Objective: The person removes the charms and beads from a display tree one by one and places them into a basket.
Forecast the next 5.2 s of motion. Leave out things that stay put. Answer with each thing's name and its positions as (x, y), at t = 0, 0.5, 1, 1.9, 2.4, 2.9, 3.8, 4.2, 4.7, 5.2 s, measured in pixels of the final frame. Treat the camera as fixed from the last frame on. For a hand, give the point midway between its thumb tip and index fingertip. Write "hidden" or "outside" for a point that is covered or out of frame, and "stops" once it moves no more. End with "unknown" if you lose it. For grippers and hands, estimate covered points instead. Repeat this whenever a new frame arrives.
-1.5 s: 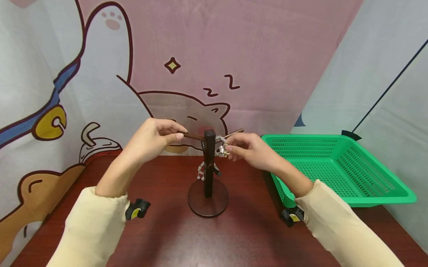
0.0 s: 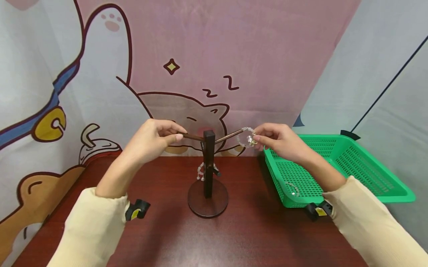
clear bead bracelet with silver charm: (247, 137) (253, 142) (266, 150) (302, 169) (314, 183) (309, 192) hidden hidden hidden hidden
right hand: (258, 140) (265, 143) (280, 152) (317, 171) (330, 183) (331, 186) (307, 174) (289, 168) (265, 159) (251, 144)

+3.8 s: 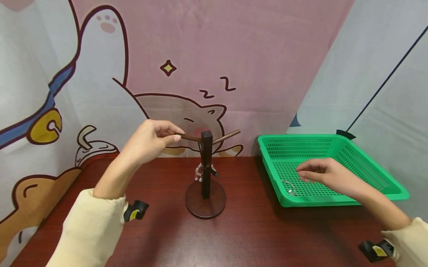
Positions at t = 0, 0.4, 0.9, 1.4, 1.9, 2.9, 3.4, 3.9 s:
left hand: (186, 137) (186, 138) (186, 137) (187, 137) (186, 137) (192, 147) (219, 174) (223, 175)
right hand: (303, 174) (285, 168) (262, 159) (248, 145) (237, 133) stops

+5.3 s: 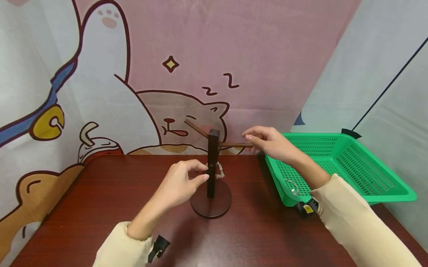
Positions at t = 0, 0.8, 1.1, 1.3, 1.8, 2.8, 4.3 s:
pink and white bead bracelet: (219, 171) (220, 179) (219, 179) (219, 179) (220, 179) (222, 178) (239, 166)
left hand: (213, 174) (198, 169) stops
right hand: (249, 138) (234, 176) (226, 182) (224, 183) (224, 183) (228, 177) (248, 166)

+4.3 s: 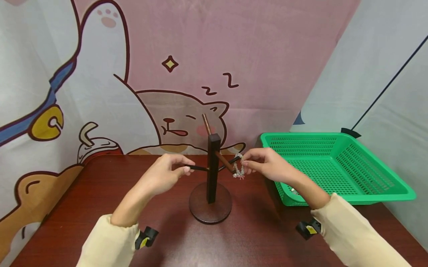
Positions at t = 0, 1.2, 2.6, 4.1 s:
pink and white bead bracelet: (239, 166) (271, 166) (326, 182) (301, 190)
right hand: (247, 166) (283, 165) (338, 179) (318, 165)

